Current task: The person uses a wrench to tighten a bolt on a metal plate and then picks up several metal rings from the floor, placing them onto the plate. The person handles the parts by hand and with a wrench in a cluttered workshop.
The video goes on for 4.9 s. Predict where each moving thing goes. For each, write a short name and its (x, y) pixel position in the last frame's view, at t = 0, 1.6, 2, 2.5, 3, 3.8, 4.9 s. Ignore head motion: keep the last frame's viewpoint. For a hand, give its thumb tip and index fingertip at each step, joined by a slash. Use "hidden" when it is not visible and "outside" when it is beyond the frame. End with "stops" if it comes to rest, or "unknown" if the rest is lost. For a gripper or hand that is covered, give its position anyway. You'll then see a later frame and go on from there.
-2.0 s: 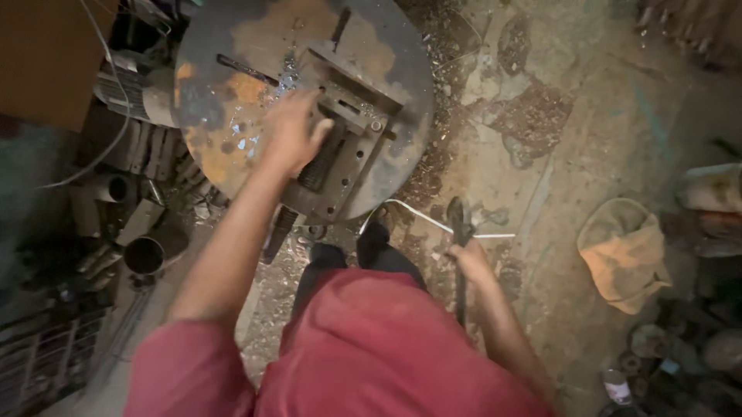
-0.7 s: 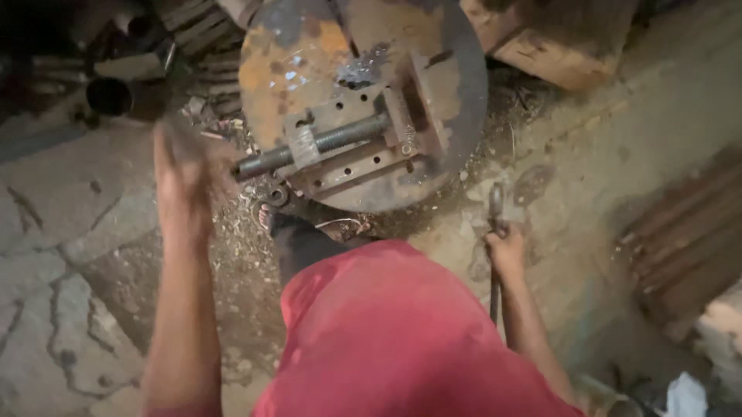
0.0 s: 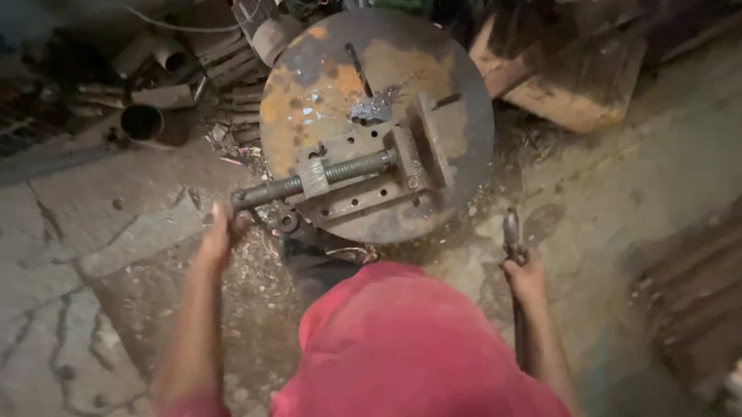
large adjustable wrench: (516, 278) (516, 281) (503, 280) (499, 274) (485, 271) (471, 284) (440, 329)
threaded vise screw with handle: (313, 180) (315, 175) (315, 184) (309, 187) (296, 190) (287, 194) (305, 191)
left hand: (218, 193)/(237, 207) (211, 191)/(201, 161) (228, 225)/(246, 225) (224, 201)/(242, 211) (210, 195)/(237, 202) (211, 215)/(226, 217) (382, 153)/(361, 147)
right hand: (505, 261)/(510, 245) (501, 272)/(505, 259) (493, 284)/(500, 269) (491, 288)/(502, 273) (476, 286)/(489, 272) (462, 298)/(476, 285) (435, 312)/(438, 300)

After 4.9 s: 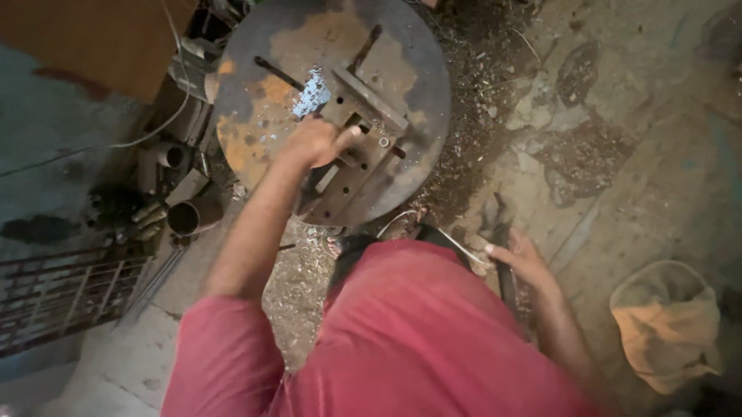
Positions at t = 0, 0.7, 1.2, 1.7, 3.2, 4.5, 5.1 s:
large adjustable wrench: (502, 257) (418, 198) (403, 222) (395, 231) (439, 216) (403, 228) (447, 214)
left hand: (353, 129)/(336, 134) (241, 113)/(218, 124) (266, 122)/(228, 137) (268, 124)/(231, 139) (271, 129)/(230, 142) (263, 116)/(221, 130) (267, 121)/(223, 133)
right hand: (489, 244)/(488, 230) (407, 155)/(413, 182) (403, 158)/(406, 175) (404, 162)/(400, 181) (425, 213)/(445, 205) (389, 201)/(410, 195) (441, 227)/(450, 210)

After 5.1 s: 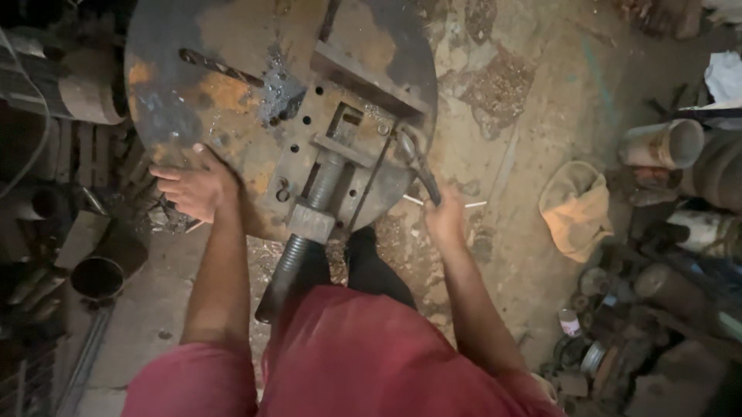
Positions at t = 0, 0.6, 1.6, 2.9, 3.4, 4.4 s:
large adjustable wrench: (431, 188) (438, 192) (432, 197) (410, 212) (407, 209) (416, 201)
right hand: (429, 202)/(433, 182) (428, 193)/(430, 164) (420, 184)/(416, 188) (411, 243)/(422, 214) (409, 234)/(423, 213) (419, 218)/(422, 202)

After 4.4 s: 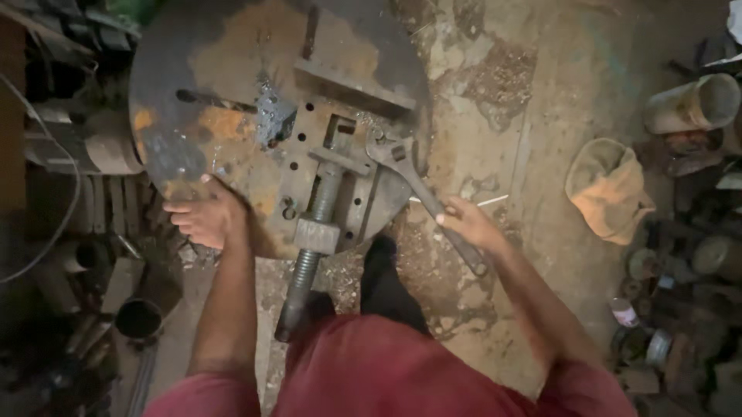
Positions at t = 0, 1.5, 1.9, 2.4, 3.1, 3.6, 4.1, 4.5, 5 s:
large adjustable wrench: (429, 202) (433, 217) (416, 204) (410, 214) (412, 217) (383, 217) (393, 224) (391, 224) (395, 229)
right hand: (434, 219)/(436, 202) (425, 245)/(438, 227) (410, 223)/(419, 206) (383, 149)/(384, 163) (393, 166)/(391, 172) (379, 221)/(376, 225) (391, 225)/(389, 226) (385, 223)/(382, 221) (390, 233)/(385, 220)

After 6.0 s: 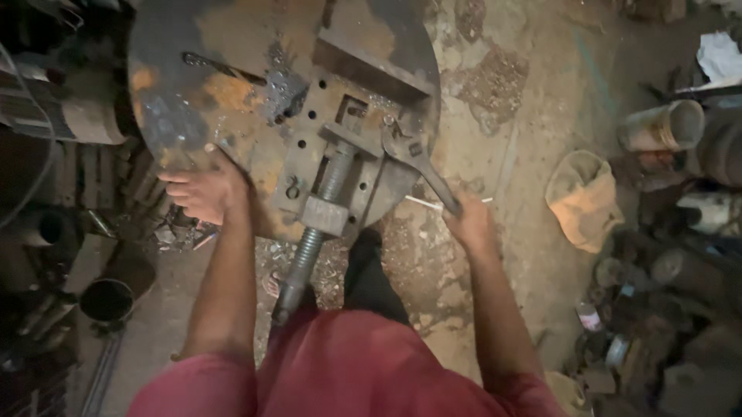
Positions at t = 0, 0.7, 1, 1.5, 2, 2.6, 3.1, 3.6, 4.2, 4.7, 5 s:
large adjustable wrench: (441, 189) (426, 197) (406, 208) (374, 203) (430, 201) (415, 198) (411, 194) (411, 185) (415, 203) (398, 211) (391, 208)
right hand: (442, 216)/(447, 188) (423, 222)/(429, 192) (396, 229)/(409, 201) (356, 219)/(378, 197) (429, 224)/(425, 214) (415, 200)/(410, 204) (391, 142)/(389, 160) (399, 145)/(396, 163) (399, 186)/(395, 178) (397, 227)/(394, 226) (387, 222)/(384, 220)

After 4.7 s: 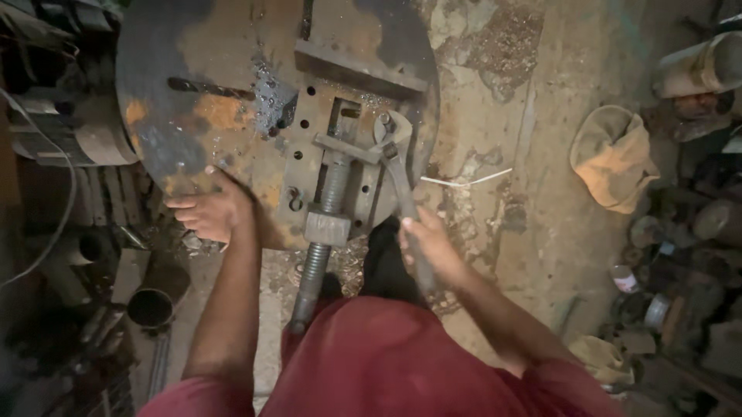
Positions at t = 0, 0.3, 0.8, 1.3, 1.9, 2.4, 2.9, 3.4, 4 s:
large adjustable wrench: (406, 203) (398, 201) (433, 202) (438, 171) (444, 172) (441, 168) (430, 179) (423, 184) (417, 191)
left hand: (210, 160)/(160, 203) (208, 154)/(157, 197) (209, 154)/(159, 197) (211, 154)/(162, 197) (211, 155)/(165, 198) (215, 155)/(166, 197) (213, 152)/(163, 195) (222, 151)/(169, 194) (205, 147)/(150, 185)
right hand: (406, 219)/(403, 217) (395, 217)/(392, 214) (437, 229)/(446, 196) (442, 198)/(449, 177) (462, 212)/(478, 198) (455, 207)/(474, 197) (438, 215)/(458, 213) (424, 221)/(445, 223) (428, 246)/(442, 223)

